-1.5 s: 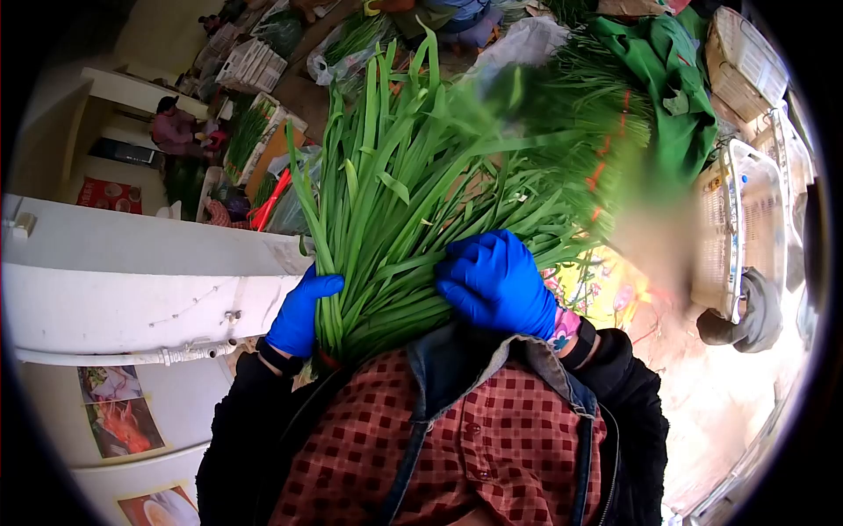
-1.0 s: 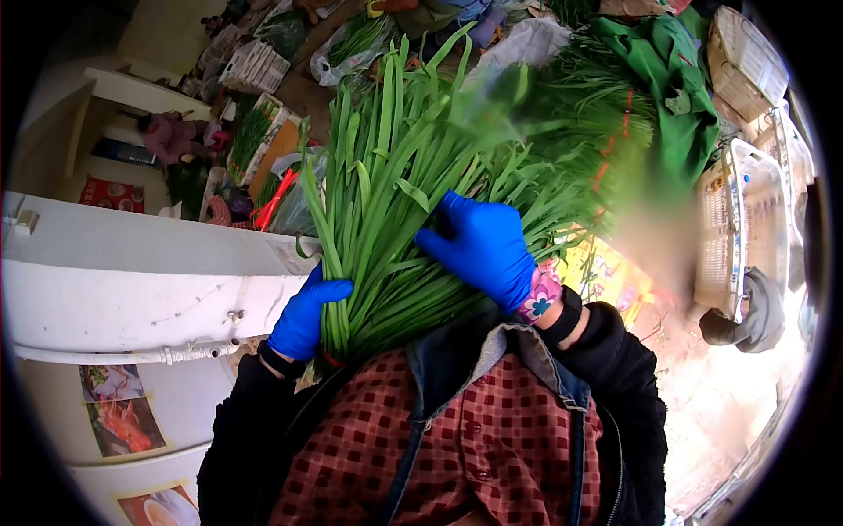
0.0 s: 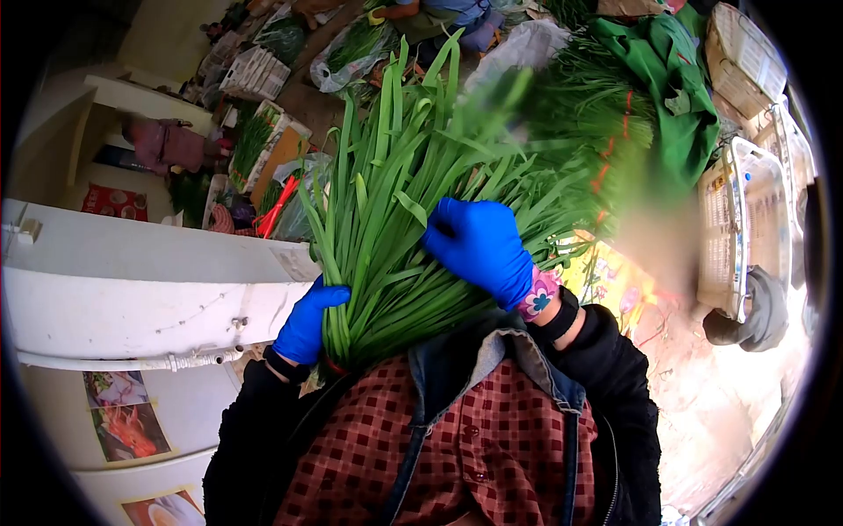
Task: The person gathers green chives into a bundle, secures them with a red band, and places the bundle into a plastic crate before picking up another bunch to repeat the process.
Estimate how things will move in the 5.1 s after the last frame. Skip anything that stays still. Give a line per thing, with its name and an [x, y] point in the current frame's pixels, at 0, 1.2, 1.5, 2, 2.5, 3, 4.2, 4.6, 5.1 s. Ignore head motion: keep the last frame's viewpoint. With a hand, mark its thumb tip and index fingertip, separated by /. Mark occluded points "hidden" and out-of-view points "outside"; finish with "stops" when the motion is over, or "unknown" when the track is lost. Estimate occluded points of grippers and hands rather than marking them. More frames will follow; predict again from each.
bundle of green chives tied with a red band: [390, 242] [437, 223] [434, 232] [428, 226] [435, 226] [437, 220] [454, 228] [422, 229] [422, 232]
left hand: [342, 289]/[360, 263] [375, 310]/[378, 255] [353, 281]/[361, 257] [365, 281]/[375, 251] [371, 292]/[382, 249] [366, 293]/[377, 252] [354, 301]/[362, 265] [359, 299]/[365, 258] [371, 293]/[377, 251]
right hand: [426, 228]/[438, 222] [535, 181]/[525, 147] [580, 192]/[575, 180] [618, 256]/[618, 230] [470, 242]/[481, 216] [459, 237]/[473, 234] [581, 190]/[581, 170] [618, 203]/[624, 233] [470, 277]/[445, 256]

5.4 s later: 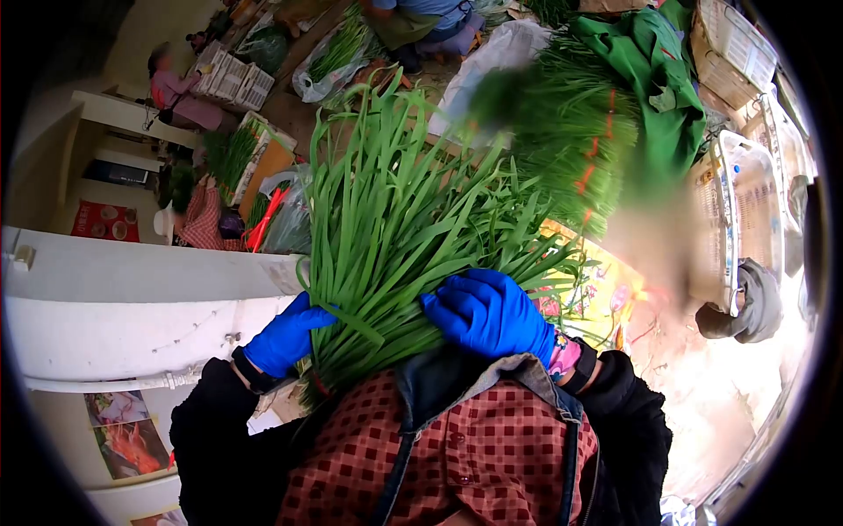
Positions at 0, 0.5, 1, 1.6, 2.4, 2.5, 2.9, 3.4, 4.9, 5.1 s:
bundle of green chives tied with a red band: [389, 260] [393, 262] [383, 266] [393, 257] [389, 268] [389, 267] [389, 236] [448, 239] [404, 220] [408, 231]
left hand: [329, 313]/[341, 278] [349, 323]/[351, 277] [348, 326]/[356, 282] [338, 297]/[338, 282] [361, 335]/[356, 276] [362, 342]/[357, 276] [361, 310]/[339, 236] [397, 340]/[398, 249] [334, 276]/[354, 262] [336, 282]/[352, 267]
right hand: [453, 309]/[426, 295] [497, 250]/[486, 210] [443, 218]/[434, 208] [515, 251]/[496, 221] [460, 256]/[436, 230] [474, 240]/[454, 212] [421, 313]/[415, 277] [440, 288]/[434, 265] [485, 271]/[478, 243] [593, 224]/[591, 209]

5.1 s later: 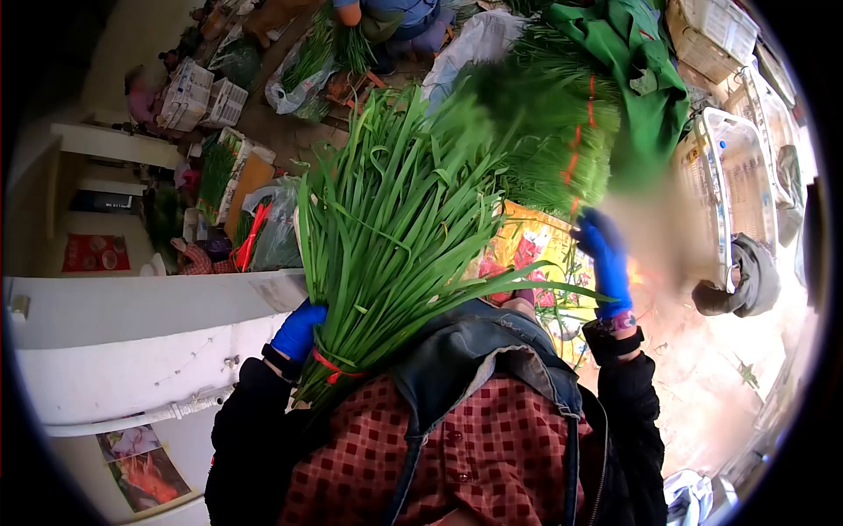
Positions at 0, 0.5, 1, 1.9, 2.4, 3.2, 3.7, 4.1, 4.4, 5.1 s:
bundle of green chives tied with a red band: [393, 247] [406, 270] [428, 270] [437, 260] [433, 267] [430, 276] [436, 276] [431, 269] [418, 272] [422, 276]
left hand: [324, 308]/[340, 287] [343, 316]/[354, 283] [363, 336]/[365, 288] [362, 340]/[354, 286] [367, 353]/[358, 287] [377, 366]/[367, 296] [377, 369]/[367, 301] [368, 365]/[357, 303] [366, 357]/[358, 297] [352, 361]/[344, 301]
right hand: [582, 225]/[579, 208] [479, 281]/[480, 261] [575, 255]/[566, 262] [541, 296]/[536, 279] [518, 278]/[526, 252] [596, 315]/[592, 278] [510, 332]/[510, 318] [594, 315]/[583, 329] [553, 338]/[554, 296] [513, 326]/[505, 298]

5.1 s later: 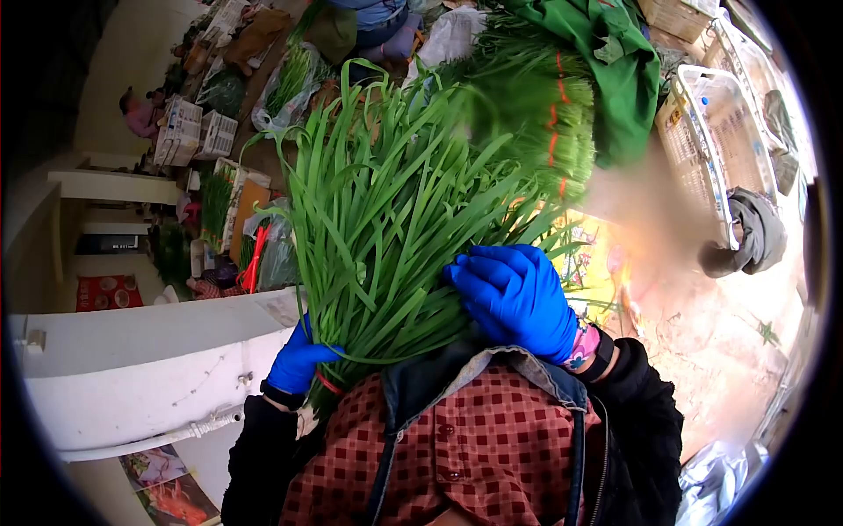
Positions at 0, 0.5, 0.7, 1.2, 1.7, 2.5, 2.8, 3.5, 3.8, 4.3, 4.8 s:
bundle of green chives tied with a red band: [385, 263] [385, 265] [380, 264] [378, 270] [374, 275] [376, 276] [387, 277] [409, 292] [398, 299] [371, 317] [354, 319]
left hand: [335, 352]/[326, 298] [336, 357]/[328, 302] [335, 360]/[327, 304] [345, 368]/[340, 305] [340, 348]/[338, 301] [345, 358]/[335, 299] [356, 361]/[345, 301] [369, 389]/[355, 305] [362, 384]/[347, 298] [363, 389]/[353, 291] [341, 356]/[345, 304]
right hand: [470, 299]/[453, 270] [437, 317]/[432, 285] [443, 316]/[429, 281] [431, 286]/[410, 226] [440, 293]/[437, 267] [415, 242]/[399, 246] [440, 242]/[421, 238] [461, 316]/[433, 244] [451, 317]/[444, 273] [420, 332]/[377, 278] [373, 323]/[347, 308]

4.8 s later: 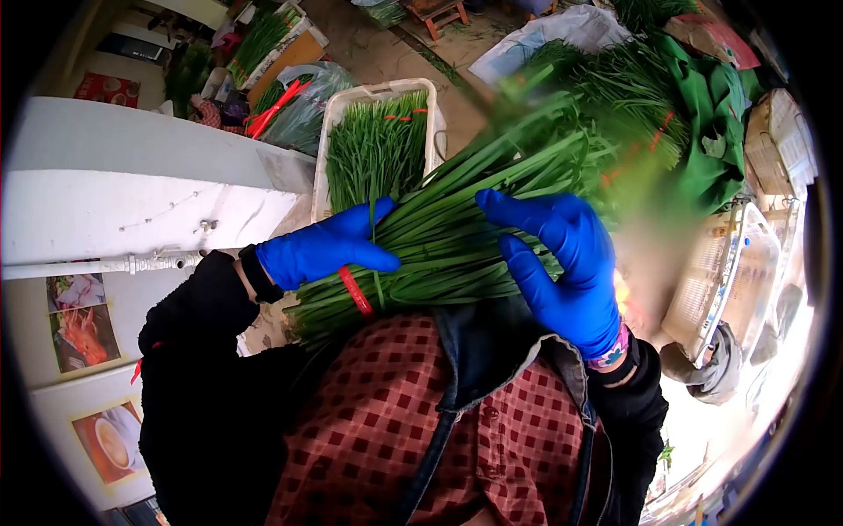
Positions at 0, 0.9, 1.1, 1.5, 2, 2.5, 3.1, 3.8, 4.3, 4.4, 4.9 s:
bundle of green chives tied with a red band: [450, 230] [451, 226] [463, 223] [459, 219] [434, 208] [450, 152] [463, 147] [354, 143] [368, 144] [362, 143] [317, 135]
left hand: [397, 264]/[415, 203] [370, 280]/[394, 193] [373, 275]/[380, 193] [357, 275]/[388, 189] [358, 214]/[373, 199] [364, 100]/[404, 123] [382, 165]/[384, 66] [223, 111]/[245, 87] [269, 136]/[282, 121] unknown
right hand: [496, 251]/[486, 219] [638, 265]/[627, 268] [589, 301]/[595, 282] [586, 290]/[596, 301] [556, 261]/[573, 219] [487, 184]/[480, 103] [543, 173]/[488, 105] [596, 166]/[589, 139] [495, 220]/[496, 190] [475, 224]/[475, 183] [293, 274]/[243, 225]

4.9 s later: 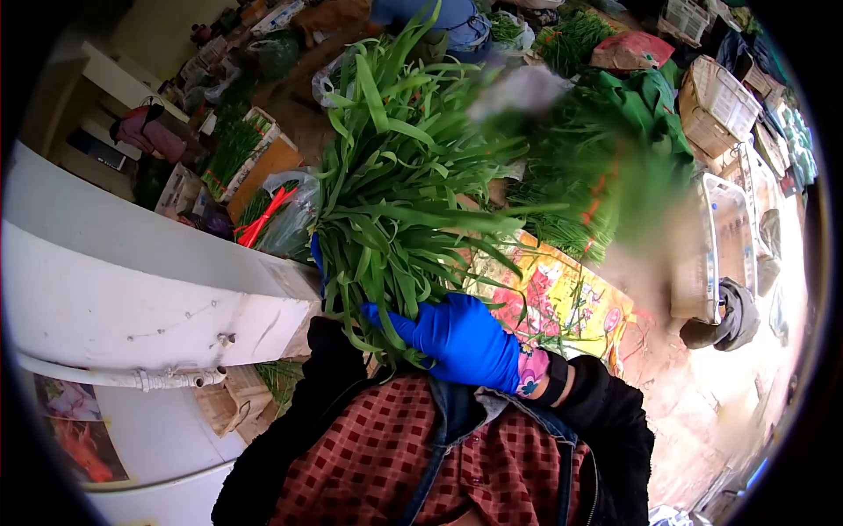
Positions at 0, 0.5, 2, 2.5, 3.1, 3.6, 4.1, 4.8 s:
bundle of green chives tied with a red band: [395, 217] [430, 224] [401, 254] [366, 298] [357, 281] [357, 269] [421, 283] [468, 260]
left hand: [315, 225]/[338, 207] [326, 226]/[354, 210] [329, 252]/[347, 237] [315, 265]/[331, 248] [250, 257]/[250, 238] [267, 267]/[284, 225] [331, 261]/[348, 216] [490, 297]/[412, 216]
right hand: [425, 342]/[377, 299] [538, 204]/[526, 184] [606, 246]/[598, 185] [437, 371]/[391, 359] [530, 322]/[507, 312] [542, 275]/[533, 196] [523, 302]/[499, 183] [493, 294]/[479, 245]

